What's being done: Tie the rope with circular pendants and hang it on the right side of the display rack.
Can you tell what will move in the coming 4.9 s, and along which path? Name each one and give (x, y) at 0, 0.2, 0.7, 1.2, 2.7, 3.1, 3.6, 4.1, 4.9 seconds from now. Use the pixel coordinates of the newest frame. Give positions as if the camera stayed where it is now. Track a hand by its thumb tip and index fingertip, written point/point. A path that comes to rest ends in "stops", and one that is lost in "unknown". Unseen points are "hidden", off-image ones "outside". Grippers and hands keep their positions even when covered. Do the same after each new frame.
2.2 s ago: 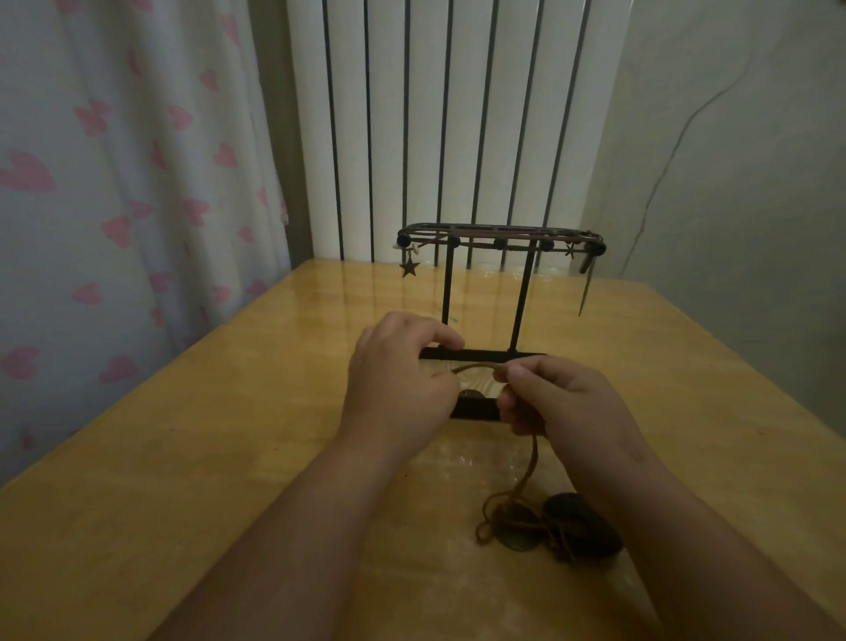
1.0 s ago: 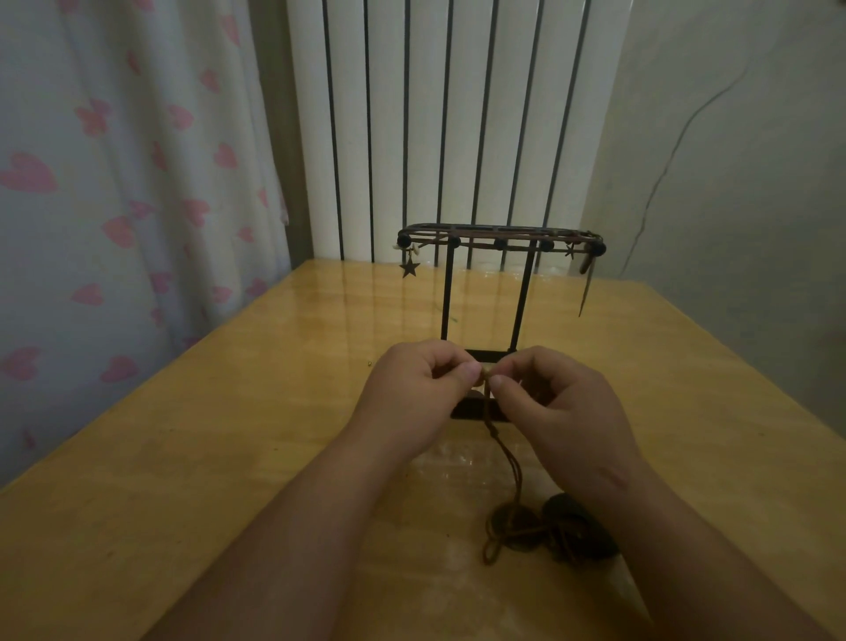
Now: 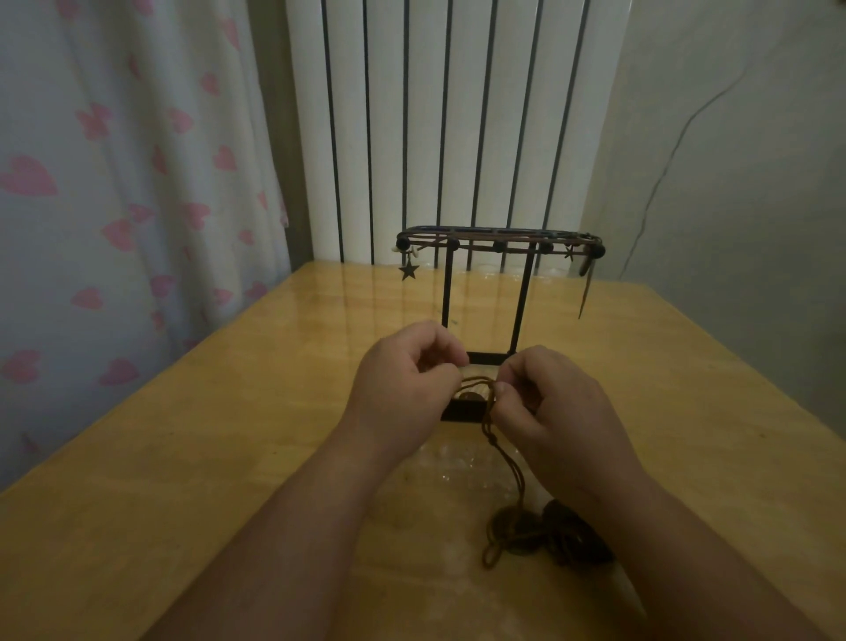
brown rope with circular pendants: (504, 452) (503, 454) (503, 455) (506, 457) (501, 458) (494, 461) stops
left hand: (455, 371)/(472, 363) (488, 382)/(494, 390) (482, 387)/(484, 399) (484, 386)/(489, 406) (478, 391)/(485, 410) (482, 396)/(490, 413) (475, 392)/(478, 406) (477, 400)/(484, 414) (480, 397)/(484, 414)
right hand: (492, 391)/(492, 394) (491, 393)/(492, 396) (486, 398)/(487, 400) (489, 388)/(486, 394) (482, 388)/(483, 398) (483, 398)/(486, 402) stops

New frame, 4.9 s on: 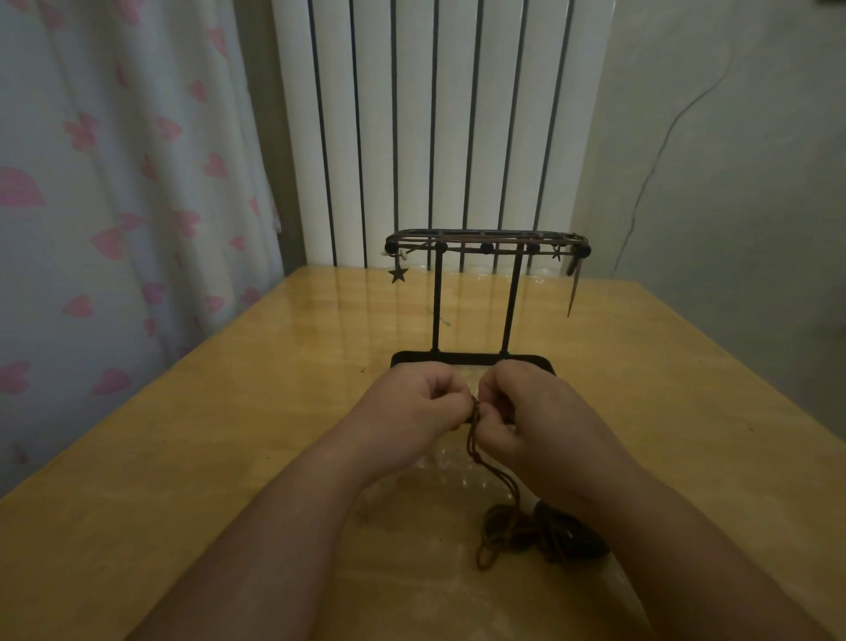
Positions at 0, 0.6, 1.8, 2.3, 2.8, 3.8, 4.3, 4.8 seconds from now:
brown rope with circular pendants: (484, 464) (496, 453) (487, 454) (493, 453) (489, 451) (492, 449) (500, 450) (510, 457)
left hand: (469, 398)/(473, 415) (478, 376)/(482, 392) (473, 389)/(478, 407) (474, 390)/(483, 411) (468, 380)/(478, 401) (465, 384)/(475, 401) (465, 385)/(469, 406) (458, 386)/(460, 407)
right hand: (469, 402)/(476, 408) (483, 389)/(482, 390) (472, 406)/(474, 406) (477, 399)/(480, 403) (477, 392)/(478, 393) (478, 394)/(476, 396) (481, 385)/(474, 391) (476, 390)/(475, 389)

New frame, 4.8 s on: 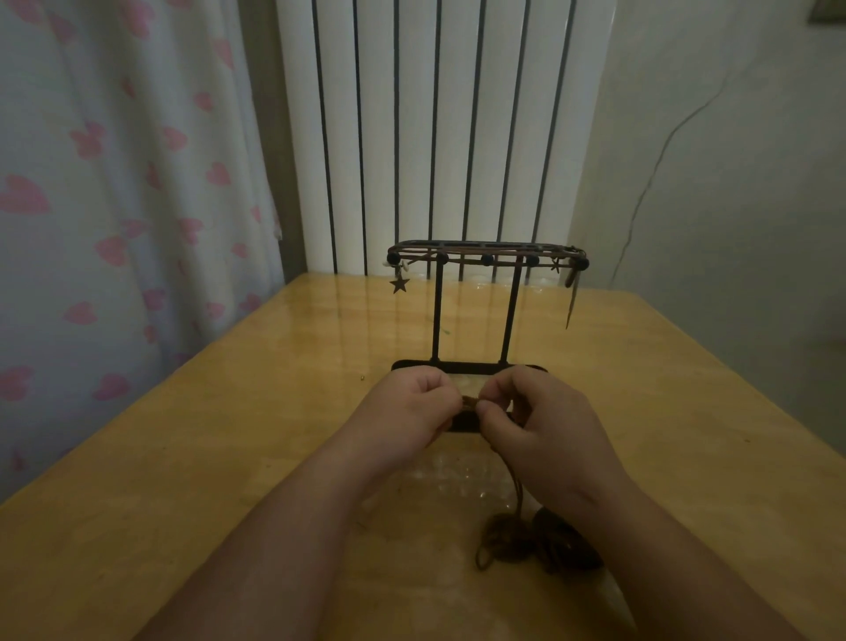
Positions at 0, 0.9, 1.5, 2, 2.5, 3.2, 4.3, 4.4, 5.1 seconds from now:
brown rope with circular pendants: (509, 467) (508, 455) (504, 450) (506, 445) (496, 445) (471, 402) (495, 435) (493, 434) (502, 434)
left hand: (458, 396)/(460, 416) (466, 394)/(474, 415) (462, 388)/(466, 411) (457, 379)/(466, 398) (433, 375)/(451, 389) (439, 379)/(457, 390) (430, 371)/(433, 379) (432, 373)/(437, 383) (443, 364)/(450, 388)
right hand: (476, 400)/(475, 398) (495, 391)/(494, 374) (495, 384)/(488, 385) (495, 378)/(489, 372) (499, 372)/(494, 387) (462, 415)/(477, 412) (507, 379)/(487, 386) (508, 389)/(487, 383) (493, 382)/(483, 404)

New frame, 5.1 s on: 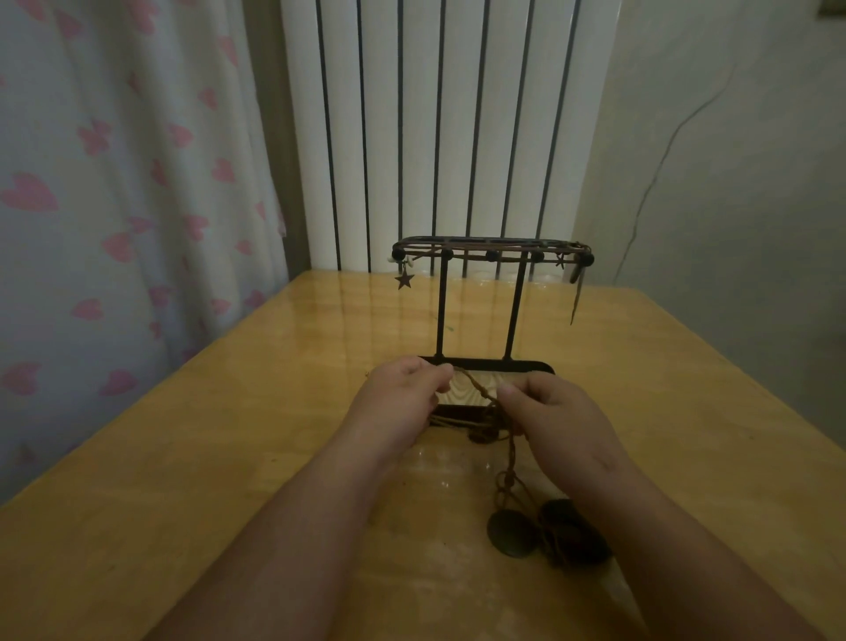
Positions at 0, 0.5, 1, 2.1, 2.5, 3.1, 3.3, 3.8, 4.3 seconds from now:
brown rope with circular pendants: (508, 430) (497, 422) (471, 437) (497, 444) (496, 447) (496, 447) (507, 445) (512, 438) (515, 441)
left hand: (448, 360)/(455, 383) (457, 369)/(462, 399) (438, 375)/(459, 387) (456, 363)/(467, 344) (409, 370)/(433, 348) (430, 332)/(440, 335) (424, 334)/(433, 325) (467, 365)/(480, 381) (480, 371)/(492, 365)
right hand: (498, 378)/(488, 399) (529, 354)/(508, 355) (579, 343)/(558, 335) (484, 399)/(466, 396) (477, 421)/(464, 404) (474, 412)/(461, 401) (490, 392)/(476, 385) (497, 372)/(488, 363) (496, 372)/(489, 366)

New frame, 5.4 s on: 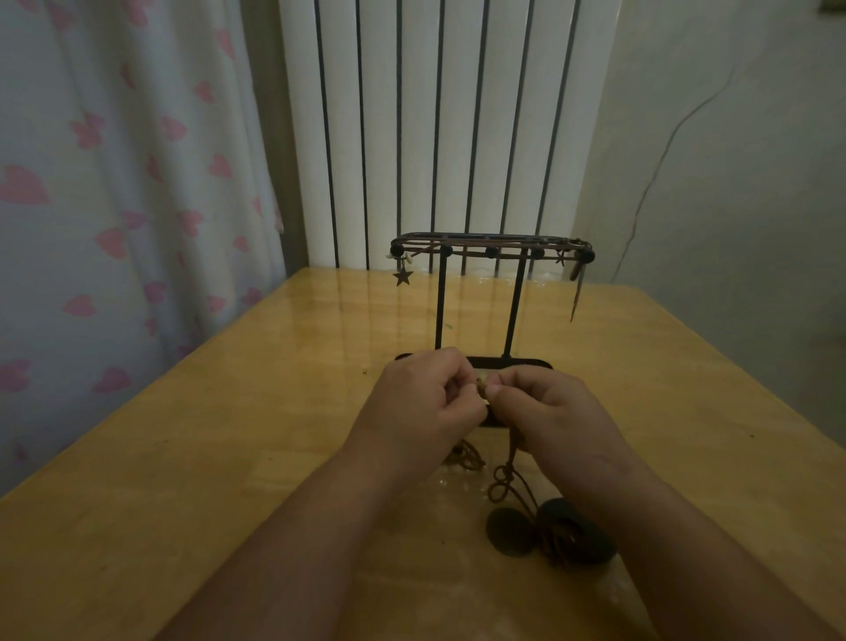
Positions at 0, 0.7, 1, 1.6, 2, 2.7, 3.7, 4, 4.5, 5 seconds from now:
brown rope with circular pendants: (512, 456) (518, 462) (517, 456) (521, 476) (516, 456) (507, 454) (505, 454) (502, 465) (503, 473) (500, 463)
left hand: (477, 388)/(479, 401) (481, 376)/(487, 382) (478, 381)/(486, 384) (486, 383)/(487, 389) (479, 384)/(483, 391) (478, 384)/(489, 394) (475, 386)/(479, 394) (480, 396)/(482, 404) stops
right hand: (486, 380)/(470, 403) (497, 372)/(476, 392) (489, 375)/(471, 394) (487, 384)/(470, 405) (483, 384)/(478, 384) (487, 384)/(478, 393) (484, 390)/(475, 376) (478, 404)/(472, 400) (475, 416)/(485, 414) (481, 398)/(480, 404)

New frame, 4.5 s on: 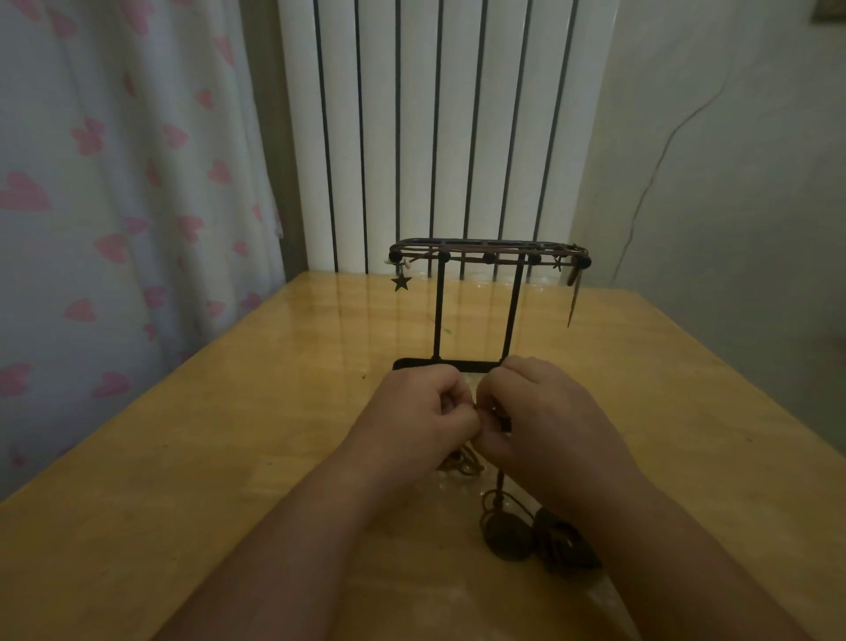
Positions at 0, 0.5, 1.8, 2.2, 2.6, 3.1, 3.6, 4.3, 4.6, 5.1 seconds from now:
brown rope with circular pendants: (500, 477) (497, 467) (490, 450) (481, 458) (496, 449) (495, 449) (484, 453) (490, 453) (489, 456) (499, 455)
left hand: (475, 407)/(478, 415) (473, 395)/(480, 409) (468, 376)/(479, 386) (473, 395)/(479, 403) (465, 377)/(477, 389) (471, 382)/(476, 393) (472, 386)/(474, 398) (467, 384)/(474, 398) (475, 394)/(481, 408) (476, 393)/(479, 409)
right hand: (473, 420)/(482, 418) (478, 403)/(477, 409) (489, 378)/(470, 386) (478, 396)/(475, 402) (488, 372)/(474, 383) (488, 377)/(477, 385) (481, 382)/(472, 382) (496, 384)/(486, 361) (503, 395)/(480, 368) (478, 398)/(471, 400)

